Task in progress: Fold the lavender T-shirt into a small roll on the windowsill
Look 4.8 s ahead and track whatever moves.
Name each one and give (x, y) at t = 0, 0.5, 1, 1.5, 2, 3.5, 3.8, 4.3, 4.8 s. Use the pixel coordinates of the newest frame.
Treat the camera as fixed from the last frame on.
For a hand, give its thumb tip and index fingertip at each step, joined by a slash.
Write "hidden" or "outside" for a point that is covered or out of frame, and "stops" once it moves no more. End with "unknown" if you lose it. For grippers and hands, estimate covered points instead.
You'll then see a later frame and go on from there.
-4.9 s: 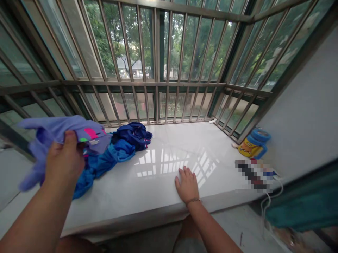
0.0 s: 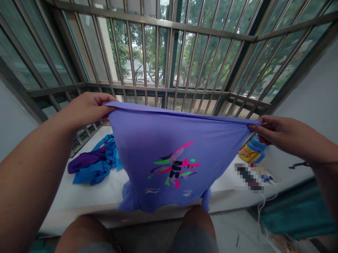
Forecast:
lavender T-shirt: (173, 156) (206, 135) (155, 176) (153, 185) (164, 187) (164, 187) (165, 185) (158, 185) (156, 184)
left hand: (122, 102)/(117, 108) (188, 164)/(185, 168) (181, 241)/(185, 234) (144, 183)/(147, 176) (148, 164)/(151, 159) (132, 186)/(128, 190) (127, 169)/(130, 161) (145, 173)/(142, 163) (143, 173)/(139, 162)
right hand: (246, 127)/(256, 134) (195, 74)/(193, 81) (144, 185)/(136, 180) (168, 178)/(166, 169) (186, 185)/(181, 175) (185, 185)/(181, 174) (185, 184)/(180, 174) (176, 185)/(173, 174) (201, 170)/(203, 164)

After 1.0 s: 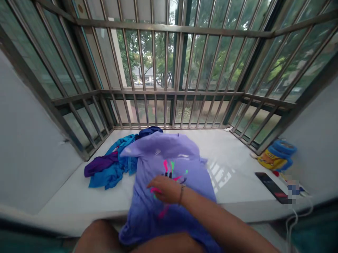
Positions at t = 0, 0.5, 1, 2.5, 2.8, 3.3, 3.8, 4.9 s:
lavender T-shirt: (168, 183) (165, 192) (177, 194) (177, 194) (178, 193) (170, 192) (168, 191) (168, 191)
left hand: outside/(205, 252) (157, 190)/(158, 182) (160, 170)/(162, 164) (144, 192)/(140, 197) (139, 174)/(141, 165) (156, 179)/(153, 168) (154, 179)/(150, 167) (123, 173)/(120, 177)
right hand: (157, 192)/(149, 187) (181, 185)/(178, 174) (200, 194)/(194, 182) (200, 193)/(194, 181) (200, 192)/(193, 181) (190, 193)/(185, 181) (216, 177)/(217, 171) (163, 176)/(165, 165)

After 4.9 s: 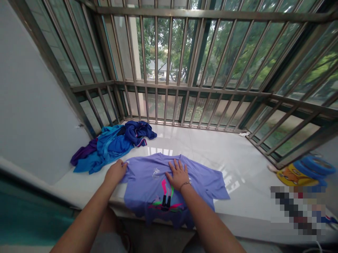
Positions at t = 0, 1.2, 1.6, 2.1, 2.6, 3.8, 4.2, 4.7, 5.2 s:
lavender T-shirt: (168, 188) (170, 188) (170, 188) (172, 187) (174, 188) stops
left hand: (127, 163)/(124, 167) (126, 185)/(130, 185) (145, 165)/(146, 166) (150, 161)/(149, 160) (149, 160)/(151, 160) (151, 162)/(151, 164) (150, 161)/(151, 163) (156, 165)/(159, 161) (160, 157)/(160, 157)

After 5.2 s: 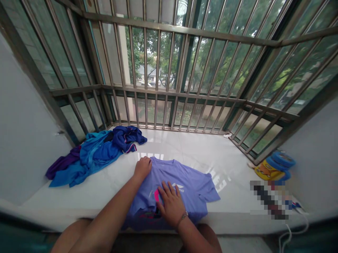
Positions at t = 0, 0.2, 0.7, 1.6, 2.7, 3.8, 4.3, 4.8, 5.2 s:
left hand: (150, 162)/(151, 162) (152, 164)/(152, 165) (147, 159)/(147, 162) (147, 159)/(148, 161) (153, 162)/(156, 161) (142, 155)/(144, 150) (110, 196)/(112, 184) (137, 195)/(141, 182) (139, 182)/(143, 174)
right hand: (157, 202)/(157, 188) (156, 203)/(157, 187) (157, 203)/(157, 188) (148, 171)/(150, 161) (157, 204)/(151, 200) unknown

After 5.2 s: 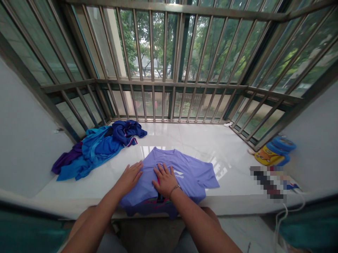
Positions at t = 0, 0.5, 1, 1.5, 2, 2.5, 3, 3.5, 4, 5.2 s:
lavender T-shirt: (165, 180) (166, 180) (164, 179) (158, 181) (159, 182) (164, 181) (163, 184) (159, 181) (162, 178) (165, 173)
left hand: (141, 172)/(145, 165) (163, 160)/(163, 153) (161, 158)/(160, 151) (159, 158)/(160, 151) (157, 157)/(160, 154) (170, 141)/(169, 145) (169, 154)/(170, 155) (169, 159)/(170, 152) (168, 153)/(171, 147) (161, 138)/(162, 136)
right hand: (152, 181)/(153, 168) (165, 175)/(163, 169) (206, 158)/(206, 162) (165, 213)/(165, 206) (190, 183)/(188, 175) (192, 181)/(190, 175) (195, 180)/(190, 175) (188, 178)/(185, 171) (171, 182)/(172, 170) (174, 156)/(175, 149)

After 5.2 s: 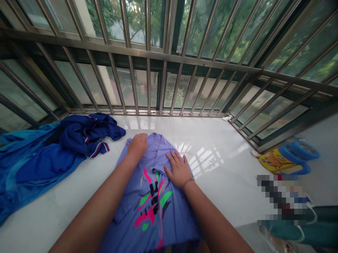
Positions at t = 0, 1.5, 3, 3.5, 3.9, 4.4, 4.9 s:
lavender T-shirt: (152, 191) (147, 204) (149, 201) (146, 204) (147, 204) (146, 206) (150, 205)
left hand: (146, 139)/(148, 136) (152, 164)/(155, 155) (156, 166)/(155, 164) (167, 208)/(168, 207) (180, 220)/(185, 213) (196, 217)/(195, 212) (156, 149)/(152, 143)
right hand: (165, 166)/(166, 154) (164, 199)/(158, 189) (198, 182)/(197, 180) (199, 180)/(198, 179) (200, 180)/(198, 180) (199, 181)/(198, 181) (188, 203)/(188, 198)

